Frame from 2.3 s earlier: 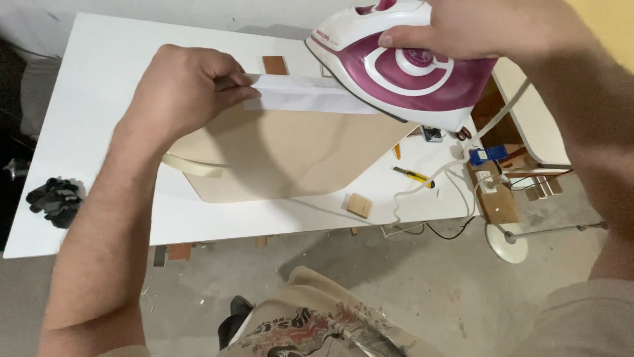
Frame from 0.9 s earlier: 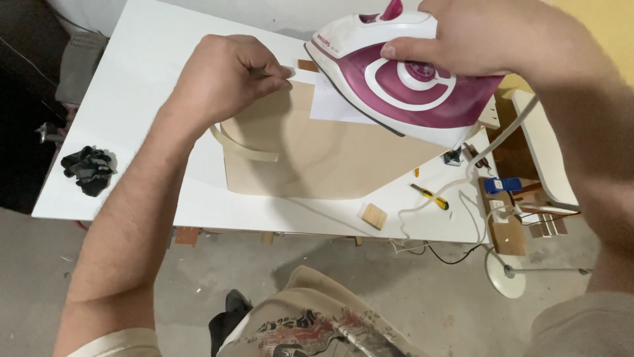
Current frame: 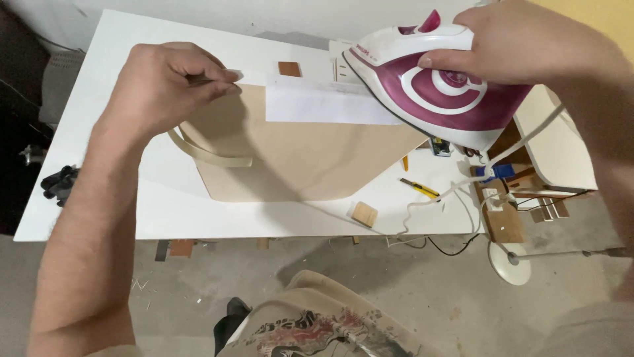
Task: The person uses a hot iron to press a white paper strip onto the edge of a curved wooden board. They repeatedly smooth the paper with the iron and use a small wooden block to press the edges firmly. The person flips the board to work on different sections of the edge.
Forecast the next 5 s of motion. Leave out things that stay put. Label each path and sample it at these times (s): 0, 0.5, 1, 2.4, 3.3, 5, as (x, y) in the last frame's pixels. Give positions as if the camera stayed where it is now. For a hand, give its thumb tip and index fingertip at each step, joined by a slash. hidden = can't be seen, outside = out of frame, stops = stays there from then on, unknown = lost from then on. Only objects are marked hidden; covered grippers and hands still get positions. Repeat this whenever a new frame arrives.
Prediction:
white and purple clothes iron: (441, 87) (410, 80) (381, 80) (307, 66) (289, 60) (382, 66)
curved wooden board: (292, 149) (290, 146) (283, 147) (260, 148) (249, 149) (291, 150)
white edge banding strip: (198, 153) (194, 152) (183, 81) (195, 156) (203, 160) (161, 170)
left hand: (236, 87)/(228, 89) (238, 87)/(229, 88) (255, 109)/(239, 112) (199, 90)/(195, 81) (200, 91)/(196, 82) (284, 85)/(286, 90)
right hand: (425, 56)/(455, 61) (395, 52)/(428, 59) (370, 53)/(414, 56) (298, 34)/(341, 37) (277, 30)/(322, 28) (371, 31)/(386, 26)

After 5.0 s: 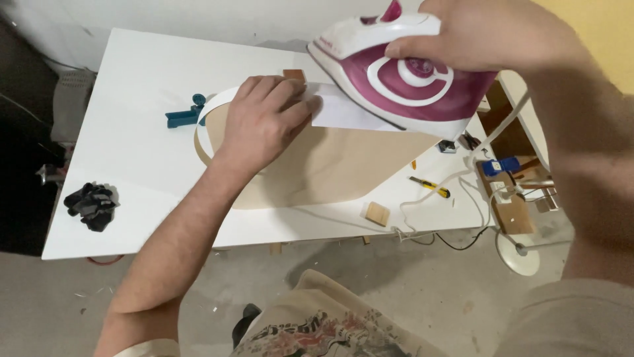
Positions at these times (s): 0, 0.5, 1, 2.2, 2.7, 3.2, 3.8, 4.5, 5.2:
white and purple clothes iron: (404, 75) (538, 137) (420, 185) (415, 184) stops
curved wooden board: (322, 159) (350, 146) (332, 151) (316, 151) (297, 156) (281, 160) (308, 138) (293, 154) (296, 156)
folded white paper sheet: (345, 111) (364, 90) (317, 92) hidden hidden hidden hidden hidden hidden
small wooden block: (376, 213) (376, 213) (376, 213) (376, 213) (379, 212) (446, 112) (367, 103) (306, 99) (459, 104)
white edge banding strip: (201, 139) (201, 139) (201, 139) (201, 139) (201, 139) (201, 139) (227, 171) (217, 185) (204, 179)
left hand: (309, 97)/(312, 103) (290, 76)/(287, 79) (244, 83)/(240, 79) (228, 123)/(222, 93) unknown
right hand: (391, 43)/(402, 36) (519, 155)/(530, 144) (414, 193)/(417, 194) (381, 178)/(377, 178) (377, 225)/(383, 208) (444, 135)/(432, 88) (365, 129)/(351, 87) (297, 127)/(295, 93) (456, 125)/(444, 91)

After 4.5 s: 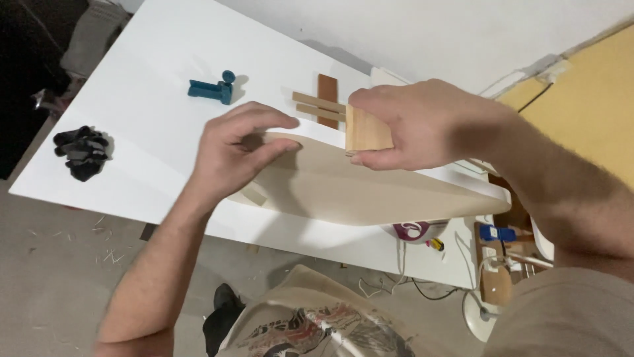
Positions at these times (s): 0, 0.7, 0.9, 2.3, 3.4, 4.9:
curved wooden board: (347, 188) (318, 173) (322, 170) (350, 169) (352, 167) (323, 158)
small wooden block: (368, 129) (517, 181) (506, 180) (434, 152) (476, 155) (380, 255)
white edge banding strip: (253, 194) (213, 169) (221, 169) (249, 172) (252, 167) (229, 161)
left hand: (298, 146)/(295, 126) (224, 118)/(210, 94) (236, 115)/(218, 88) (285, 117)/(275, 94) (280, 113)/(271, 84) (258, 115)/(255, 114)
right hand: (354, 158)/(357, 119) (501, 199)/(495, 160) (490, 199)/(483, 156) (417, 172)/(430, 129) (446, 175)/(454, 137) (377, 261)/(376, 254)

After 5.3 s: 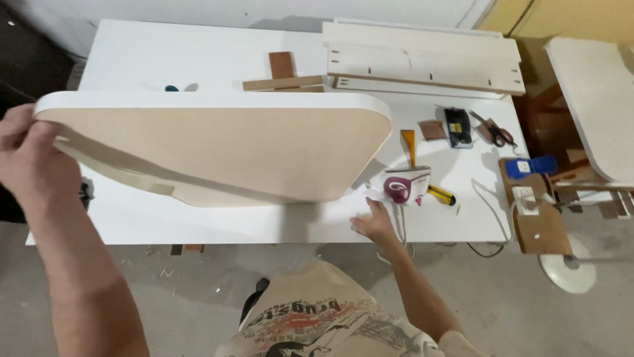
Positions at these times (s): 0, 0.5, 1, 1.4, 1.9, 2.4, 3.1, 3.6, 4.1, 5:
curved wooden board: (233, 151) (262, 140) (267, 135) (272, 137) (269, 135) (273, 137) (253, 119) (246, 140) (230, 171) (227, 189)
folded white paper sheet: (365, 193) hidden hidden hidden hidden hidden hidden hidden hidden (347, 157)
white edge banding strip: (114, 173) (132, 178) (129, 171) (132, 162) (135, 140) (139, 141) (110, 72) (150, 67) (234, 113) (276, 153)
left hand: (59, 122)/(52, 120) (113, 146)/(83, 137) (136, 152)/(120, 139) (138, 161)/(124, 148) (143, 160)/(128, 148) (158, 166)/(140, 155) (114, 111)/(91, 98) (139, 111)/(119, 89) (205, 134)/(201, 117) (249, 163)/(252, 155)
right hand: (354, 222)/(368, 200) (369, 155)/(376, 137) (379, 152)/(386, 137) (385, 153)/(393, 138) (377, 145)/(383, 128) (374, 153)/(381, 138) (347, 185)/(350, 182) (376, 194)/(387, 174) (327, 218)/(341, 201) (341, 209)/(343, 192)

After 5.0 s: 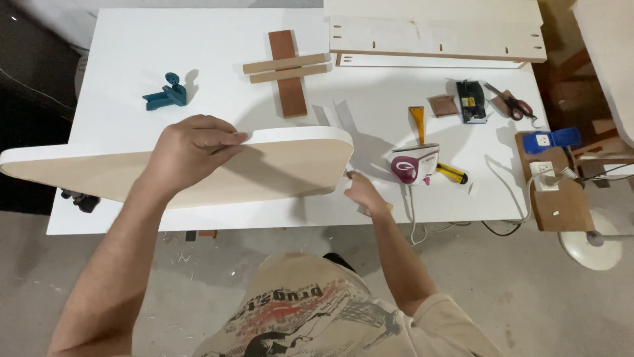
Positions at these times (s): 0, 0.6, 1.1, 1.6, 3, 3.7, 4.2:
white and purple clothes iron: (413, 166) (413, 166) (413, 166) (413, 166) (413, 166) (411, 167) (408, 133)
curved wooden board: (218, 174) (223, 176) (208, 185) (179, 172) (185, 175) (208, 178) (205, 179)
folded white paper sheet: (349, 139) (331, 99) (347, 97) (353, 96) (352, 94) stops
white edge banding strip: (267, 135) (273, 135) (268, 135) (215, 129) (230, 136) (223, 135) (223, 135)
left hand: (240, 146)/(243, 138) (242, 149)/(245, 139) (241, 151)/(244, 141) (326, 134)/(299, 107) (317, 142)/(328, 124) (311, 138)/(320, 124) (315, 141)/(321, 124)
right hand: (345, 193)/(347, 175) (367, 146)/(370, 139) (345, 154)/(355, 145) (344, 152)/(356, 157) (348, 152)/(353, 151) (407, 190)/(427, 183) (422, 142)/(423, 146)

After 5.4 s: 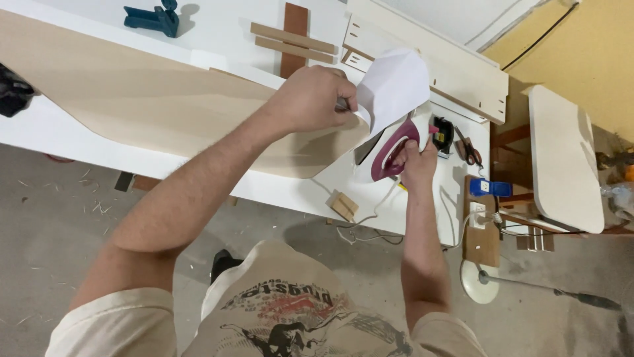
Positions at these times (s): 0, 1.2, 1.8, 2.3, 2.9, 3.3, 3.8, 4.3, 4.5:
white and purple clothes iron: (394, 147) (398, 147) (401, 138) (397, 132) (396, 128) (394, 122) (394, 119) (394, 130) (393, 123)
curved wooden board: (178, 104) (173, 106) (169, 109) (166, 98) stops
white edge banding strip: (246, 72) (247, 72) (246, 74) (242, 66) (228, 65) stops
left hand: (349, 117)/(350, 115) (347, 114)/(351, 117) (349, 115)/(348, 117) (339, 108)/(341, 109) (316, 102)/(322, 102) stops
right hand: (411, 140)/(409, 142) (415, 138)/(414, 142) (416, 133)/(415, 137) (413, 129)/(411, 135) (407, 124)/(409, 132) (391, 116)/(407, 121) (394, 115)/(420, 100) (395, 125)/(408, 135) (390, 120)/(411, 124)

